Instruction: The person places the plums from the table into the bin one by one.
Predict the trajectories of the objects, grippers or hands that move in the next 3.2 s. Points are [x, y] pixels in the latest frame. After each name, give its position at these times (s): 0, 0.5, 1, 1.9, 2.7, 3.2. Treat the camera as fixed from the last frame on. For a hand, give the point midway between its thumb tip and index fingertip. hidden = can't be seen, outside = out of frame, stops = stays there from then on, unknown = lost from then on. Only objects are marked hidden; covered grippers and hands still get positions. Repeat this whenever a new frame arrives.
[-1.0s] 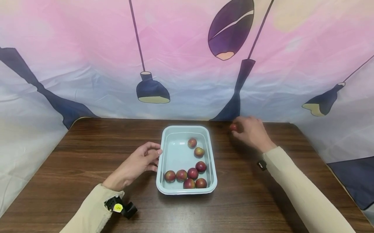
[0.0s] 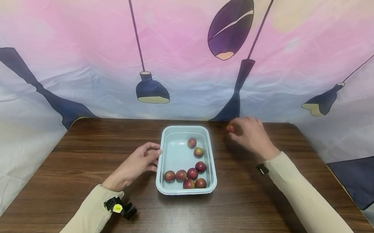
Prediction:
red plum: [231, 129] [229, 131] [225, 133] [214, 137] [204, 142] [205, 144]
right hand: [226, 131] [223, 134] [219, 136] [207, 140] [198, 147] [198, 149]

